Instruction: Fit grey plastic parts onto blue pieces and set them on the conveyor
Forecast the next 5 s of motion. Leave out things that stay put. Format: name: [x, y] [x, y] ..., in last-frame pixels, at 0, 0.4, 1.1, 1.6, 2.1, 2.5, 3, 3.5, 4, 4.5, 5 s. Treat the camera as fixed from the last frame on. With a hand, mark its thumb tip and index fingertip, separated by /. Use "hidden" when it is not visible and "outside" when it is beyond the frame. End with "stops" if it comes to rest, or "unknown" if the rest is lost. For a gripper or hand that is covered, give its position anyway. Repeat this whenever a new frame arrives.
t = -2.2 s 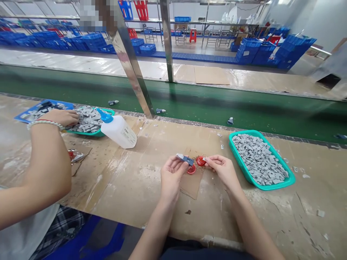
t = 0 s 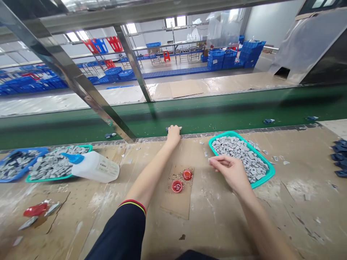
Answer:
blue piece with grey tip: [168, 129] [137, 139] stops
blue piece with grey tip: hidden [160, 156] [155, 190] [164, 189] [174, 191] [182, 179] [166, 156] [182, 132] [144, 141] stops
blue piece with grey tip: [269, 121] [269, 121] [269, 121] [269, 121] [269, 121] [269, 121] [269, 121] [269, 121] [211, 126] [191, 134] [147, 190]
small grey plastic part: [210, 160] [190, 174] [189, 176] [184, 184] [186, 189] hidden hidden hidden hidden hidden hidden
small grey plastic part: hidden hidden hidden hidden hidden hidden hidden hidden [214, 170] [192, 176] [188, 175]
left hand: [183, 130]/[181, 127] [176, 155]/[173, 150] [170, 189]/[166, 182] [181, 189]/[177, 180] [185, 191]/[185, 190] [190, 185]/[187, 170] [165, 159]/[165, 150] [175, 139]/[179, 129] [210, 128]/[209, 124] [194, 136]/[196, 129] [163, 189]/[157, 182]
right hand: [211, 160]/[211, 161] [190, 173]/[192, 176] [189, 175]/[191, 178] [184, 181]/[187, 185] [187, 188]/[189, 188] [192, 177]/[193, 184] [230, 149]/[230, 150] [233, 150]/[231, 149] [218, 170]/[216, 173] [193, 174]/[194, 176] [188, 174]/[191, 176]

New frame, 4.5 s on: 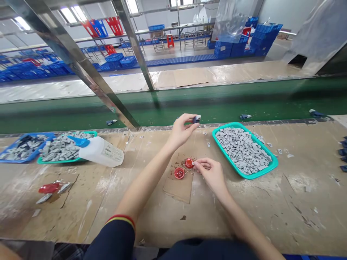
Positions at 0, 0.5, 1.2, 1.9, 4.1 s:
blue piece with grey tip: [196, 119] [152, 170] [166, 173] [181, 166] [114, 119]
blue piece with grey tip: [246, 116] [246, 116] [246, 116] [246, 116] [154, 166]
small grey plastic part: [194, 163] [190, 162] [185, 169] [187, 169] hidden
left hand: [198, 124]/[200, 117] [165, 174]/[160, 167] [184, 174]/[177, 168] [189, 174]/[185, 160] [151, 162]/[159, 156]
right hand: [195, 161]/[196, 163] [190, 161]/[192, 163] [187, 167]/[188, 170] [189, 168]/[190, 166] [218, 165]/[215, 161]

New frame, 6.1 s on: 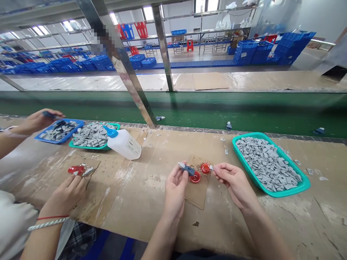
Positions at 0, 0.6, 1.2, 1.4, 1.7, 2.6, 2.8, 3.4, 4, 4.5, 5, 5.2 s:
blue piece with grey tip: [187, 168] [199, 173] [199, 157] [192, 138] [191, 118] [128, 117] stops
blue piece with grey tip: [229, 126] [229, 126] [229, 126] [229, 126] [229, 126] [200, 122] [196, 144] [186, 171] [203, 172] [210, 176] [206, 148] [198, 137]
small grey plastic part: [211, 167] [204, 175] hidden hidden hidden hidden hidden hidden hidden hidden hidden hidden
small grey plastic part: hidden hidden hidden hidden hidden [224, 165] [214, 166] [208, 166] [211, 171] [208, 176] hidden hidden
left hand: [188, 170]/[184, 162] [200, 177]/[199, 167] [201, 161]/[198, 148] [191, 141]/[193, 132] [189, 125]/[190, 115] [198, 127]/[198, 123] [192, 146]/[188, 141] [187, 173]/[183, 167] [203, 176]/[196, 168] [206, 179]/[203, 171] [200, 153]/[200, 143] [195, 139]/[198, 132]
right hand: [213, 167]/[214, 171] [206, 175]/[209, 179] [240, 151]/[236, 149] [244, 149]/[243, 147] [243, 149]/[242, 151] [229, 161]/[224, 164] [215, 165]/[213, 168] [207, 165]/[209, 169] [213, 170]/[213, 173] [209, 174]/[211, 175] [243, 146]/[240, 147] [243, 142]/[245, 144]

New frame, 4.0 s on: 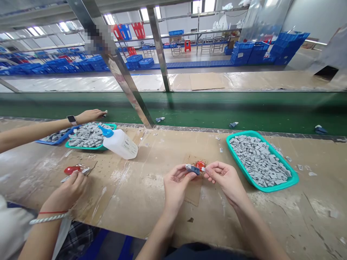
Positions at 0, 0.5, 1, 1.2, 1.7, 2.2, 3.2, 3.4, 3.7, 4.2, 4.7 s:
blue piece with grey tip: [192, 169] [199, 172] [198, 146] [192, 135] [179, 127] [166, 119] stops
blue piece with grey tip: [234, 125] [234, 125] [234, 125] [234, 125] [234, 125] [219, 117] [183, 167] [190, 167] [194, 167] [198, 171] [197, 151]
small grey plastic part: hidden hidden hidden hidden hidden [243, 151] [202, 164] [204, 163] [201, 168] [201, 173] hidden
left hand: [196, 174]/[190, 166] [199, 177]/[196, 169] [194, 152]/[194, 142] [190, 138]/[192, 131] [204, 118]/[202, 115] [209, 123]/[208, 121] [186, 171]/[179, 165] [192, 171]/[185, 164] [196, 172]/[190, 165] [200, 175]/[196, 169] [201, 158]/[197, 146]
right hand: [206, 168]/[206, 171] [202, 172]/[204, 173] [235, 144]/[232, 145] [236, 141]/[238, 143] [249, 141]/[246, 141] [247, 150]/[241, 153] [203, 163]/[204, 166] [206, 163]/[206, 166] [203, 167]/[203, 171] [201, 170]/[208, 174] [237, 154]/[238, 152]

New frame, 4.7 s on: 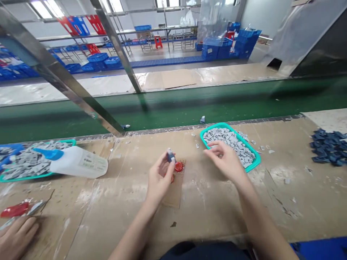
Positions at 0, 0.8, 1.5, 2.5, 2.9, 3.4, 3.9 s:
blue piece with grey tip: [171, 155] [176, 117] [164, 121] stops
blue piece with grey tip: [203, 120] [203, 120] [186, 134] [135, 190] [143, 186] [151, 185] [158, 188]
small grey plastic part: hidden hidden [214, 156] [177, 168] [178, 167] [175, 178] [176, 183]
left hand: [174, 163]/[169, 151] [176, 121]/[179, 115] [185, 138]/[187, 132] [155, 187]/[151, 179] [164, 184]/[159, 177] [173, 184]/[167, 176] [175, 187]/[172, 181]
right hand: [207, 152]/[209, 149] [231, 143]/[227, 140] [215, 155]/[217, 160] [177, 169]/[181, 170] [178, 169]/[181, 171] [176, 178]/[179, 181] [175, 184]/[182, 182]

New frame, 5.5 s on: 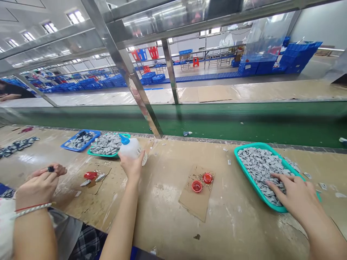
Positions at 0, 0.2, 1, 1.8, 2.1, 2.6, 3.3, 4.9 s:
white glue bottle with blue nozzle: [132, 149] [154, 153] [179, 154] [182, 151] [183, 149] [182, 152] [182, 152] [147, 142]
left hand: [146, 152]/[124, 147] [159, 155]/[149, 145] [180, 157]/[191, 153] [183, 155]/[195, 152] [184, 154]/[196, 151] [184, 155]/[195, 152] [182, 156]/[194, 152] unknown

